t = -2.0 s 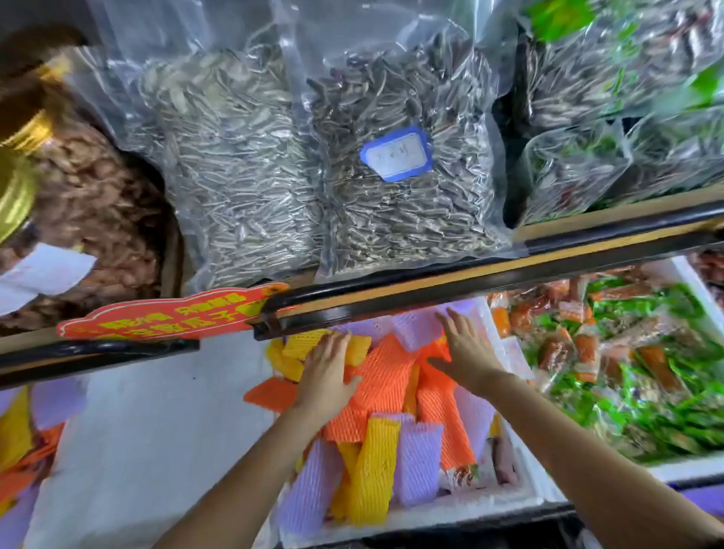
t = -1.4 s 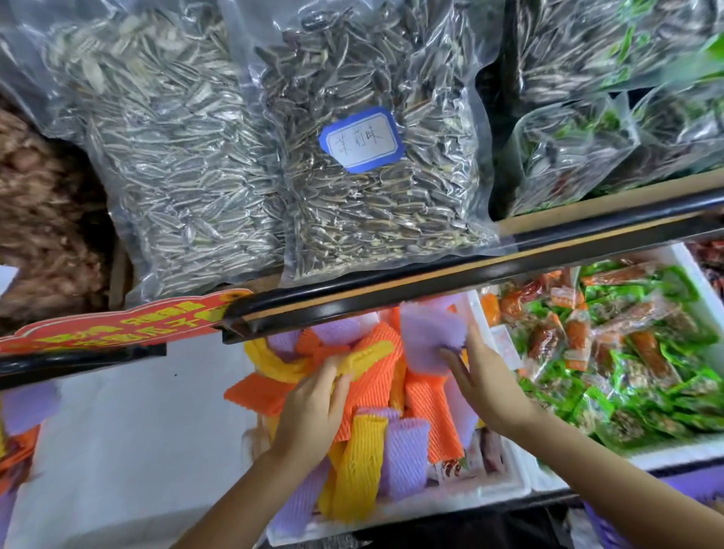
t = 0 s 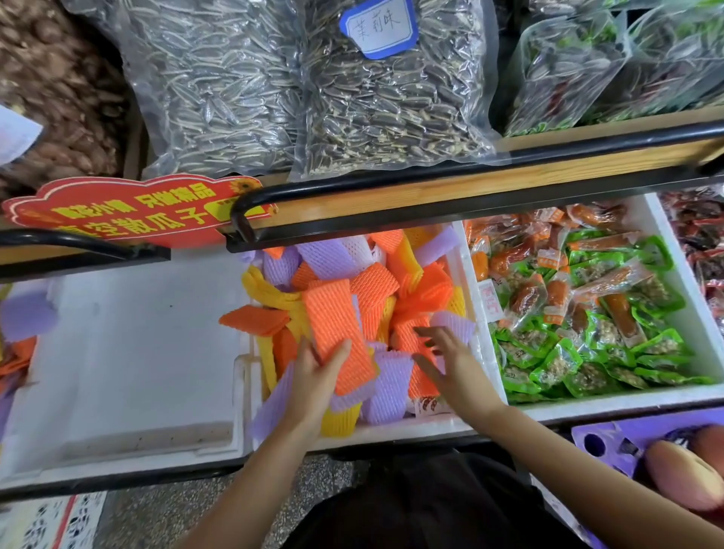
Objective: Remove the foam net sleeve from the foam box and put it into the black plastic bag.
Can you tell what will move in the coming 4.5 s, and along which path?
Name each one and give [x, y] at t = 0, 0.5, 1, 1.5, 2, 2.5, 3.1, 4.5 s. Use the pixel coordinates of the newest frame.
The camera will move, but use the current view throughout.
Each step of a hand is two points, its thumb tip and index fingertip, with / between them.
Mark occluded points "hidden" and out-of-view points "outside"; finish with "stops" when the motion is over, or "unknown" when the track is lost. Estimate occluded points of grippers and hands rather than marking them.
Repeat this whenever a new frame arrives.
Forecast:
bunch of orange, purple and yellow foam net sleeves: [337, 337] [314, 368] [348, 382] [285, 411] [324, 416] [298, 422] [259, 451] outside
orange foam net sleeve: [416, 357] [432, 343] [361, 395] [298, 417] [320, 416] [313, 395] [278, 422] hidden
purple foam net sleeve: [388, 387] [388, 387] [388, 387] [400, 367] [342, 422] [301, 426] [264, 456] outside
yellow foam net sleeve: [339, 419] [339, 419] [339, 419] [339, 419] [339, 419] [339, 419] [367, 390] outside
left hand: [347, 341]/[337, 327] [324, 369]/[309, 358] [367, 392]/[351, 369] [299, 409]/[275, 393] [332, 414]/[314, 408] [301, 420]/[283, 406] [270, 454]/[247, 443] outside
right hand: [410, 357]/[412, 332] [452, 343]/[454, 336] [378, 388]/[378, 361] [410, 360]/[417, 338] [323, 401]/[325, 388] [350, 369]/[351, 351] [376, 389]/[396, 365] outside

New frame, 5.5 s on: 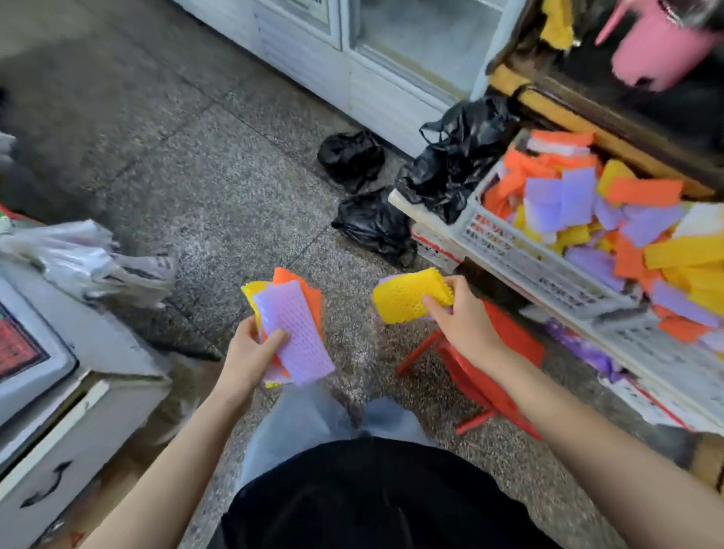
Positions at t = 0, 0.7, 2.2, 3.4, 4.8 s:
black plastic bag: [351, 158] [351, 158] [351, 158] [397, 103] outside
bunch of orange, purple and yellow foam net sleeves: [288, 326] [227, 115] [378, 172] [412, 113] outside
purple foam net sleeve: [294, 332] [234, 118] hidden hidden hidden
yellow foam net sleeve: [412, 295] [301, 104] [372, 171] [406, 108] outside
left hand: [285, 327]/[272, 326] [226, 107]/[221, 121] [351, 164]/[352, 150] [390, 69]/[406, 64] outside
right hand: [420, 288]/[431, 281] [305, 103]/[321, 92] [370, 172]/[393, 177] [398, 110]/[436, 134] outside

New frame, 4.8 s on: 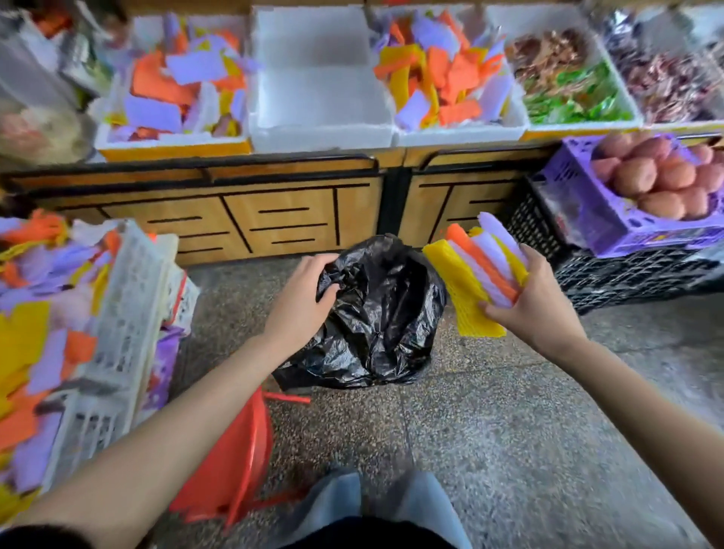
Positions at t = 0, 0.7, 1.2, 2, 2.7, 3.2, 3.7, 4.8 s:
black plastic bag: [368, 314] [435, 79] [350, 60] [307, 104] [329, 105] [340, 95] [317, 77] [307, 76]
bunch of orange, purple and yellow foam net sleeves: [477, 273] [498, 98] [406, 44] [410, 66] [373, 100] [380, 61] [322, 73] [300, 99]
yellow foam net sleeve: [462, 290] [489, 96] [396, 33] [403, 53] [376, 89] [379, 49] [327, 63] hidden
left hand: [342, 275]/[341, 245] [412, 33]/[411, 18] [317, 24]/[309, 24] [342, 99]/[334, 96] [339, 66]/[318, 54] [334, 33]/[337, 28] [295, 11]/[302, 20] [258, 58]/[266, 58]
right hand: [487, 300]/[527, 242] [505, 104]/[537, 64] [406, 42]/[432, 18] [412, 58]/[427, 38] [385, 84]/[379, 68] [389, 52]/[390, 24] [340, 60]/[327, 31] [308, 79]/[308, 83]

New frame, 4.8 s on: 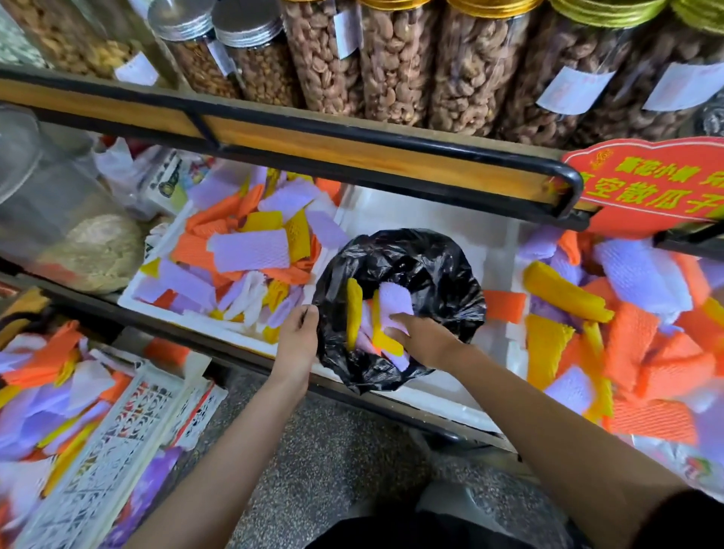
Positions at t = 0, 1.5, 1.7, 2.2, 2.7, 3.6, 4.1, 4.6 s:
black plastic bag: [398, 300] [419, 290] stops
bunch of orange, purple and yellow foam net sleeves: [378, 320] [395, 321] stops
bunch of yellow, orange and purple foam net sleeves: [547, 349] [563, 324] [611, 356] [523, 351] [506, 338] [486, 340] [464, 336] [539, 306]
purple foam net sleeve: hidden [592, 336] [592, 336] [592, 336] [592, 336] [568, 345] [566, 306] [610, 278]
left hand: [316, 305]/[324, 316] [573, 309]/[555, 307] [627, 319]/[587, 323] [527, 330]/[491, 317] [513, 336]/[492, 319] [490, 350]/[460, 320] [468, 344]/[440, 327] [548, 315]/[518, 303]
right hand: [390, 328]/[394, 313] [697, 370]/[714, 354] [641, 361]/[650, 332] [626, 356]/[617, 333] [568, 385]/[558, 349] [507, 347]/[503, 321] [527, 329]/[531, 308] [512, 351]/[537, 305]

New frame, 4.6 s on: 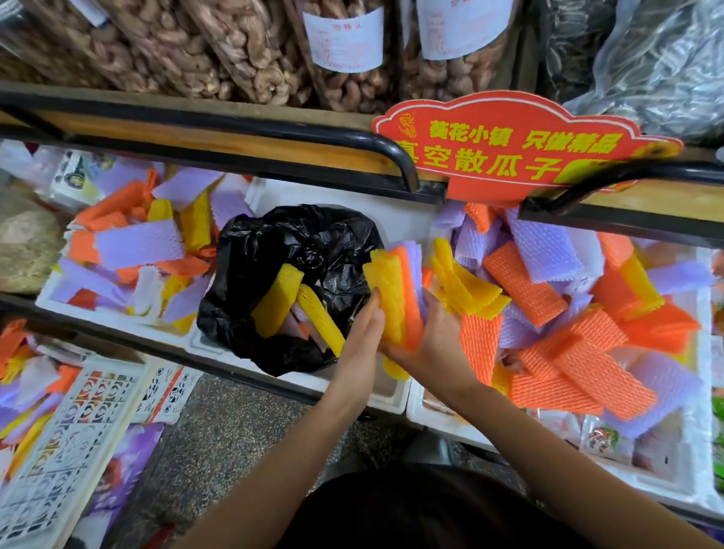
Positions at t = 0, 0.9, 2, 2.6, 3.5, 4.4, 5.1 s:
black plastic bag: [292, 283] [267, 281] [275, 284] [307, 291] [258, 298] stops
bunch of yellow, orange and purple foam net sleeves: [396, 294] [303, 232] [233, 292] [233, 292] hidden hidden hidden
bunch of orange and yellow foam net sleeves: [480, 345] [480, 345] [480, 345] [480, 345] [478, 350] [536, 369] [468, 352]
left hand: [392, 307]/[386, 289] [154, 308]/[165, 304] [128, 291]/[149, 293] [186, 232]/[180, 225] [479, 363]/[462, 333] [538, 352]/[528, 343] [471, 350]/[461, 338]
right hand: [376, 341]/[417, 287] [300, 235]/[345, 202] [271, 257]/[278, 271] [339, 251]/[353, 256] [583, 384]/[636, 336] [550, 370]/[537, 379] [584, 343]/[593, 350]

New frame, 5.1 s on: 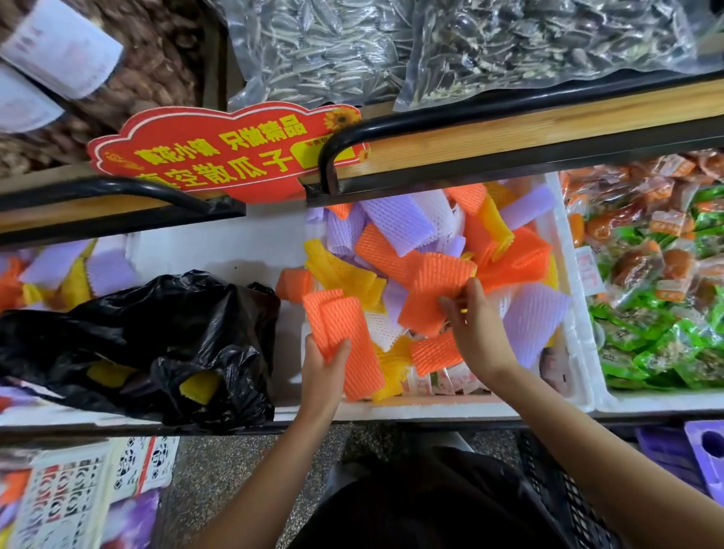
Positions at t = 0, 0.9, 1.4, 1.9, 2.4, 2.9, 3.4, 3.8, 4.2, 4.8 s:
black plastic bag: [147, 351] [147, 351] [147, 351] [147, 351] [147, 351] [147, 351] [147, 351] [147, 351] [206, 339] [235, 309]
bunch of orange and yellow foam net sleeves: [344, 342] [299, 366] [349, 336] [392, 329] [375, 334] [280, 357] outside outside [75, 305] [131, 303]
purple foam net sleeve: [534, 323] [534, 323] [534, 323] [530, 323] [492, 311] hidden hidden hidden hidden hidden
orange foam net sleeve: hidden hidden hidden hidden hidden hidden [13, 342] outside [25, 346] [61, 338]
left hand: [346, 338]/[336, 330] [305, 360]/[292, 345] [373, 338]/[366, 326] [412, 333]/[396, 311] [395, 334]/[373, 317] [275, 364]/[279, 312] [51, 400]/[64, 368] outside [14, 367]/[14, 351] [47, 354]/[44, 338]
right hand: [443, 299]/[452, 302] [354, 298]/[345, 272] [370, 380]/[365, 341] [527, 337]/[564, 311] [490, 333]/[500, 338] [263, 411]/[322, 366] [84, 404]/[118, 368] [49, 414]/[74, 368] [163, 309]/[181, 271] [213, 322]/[216, 287]

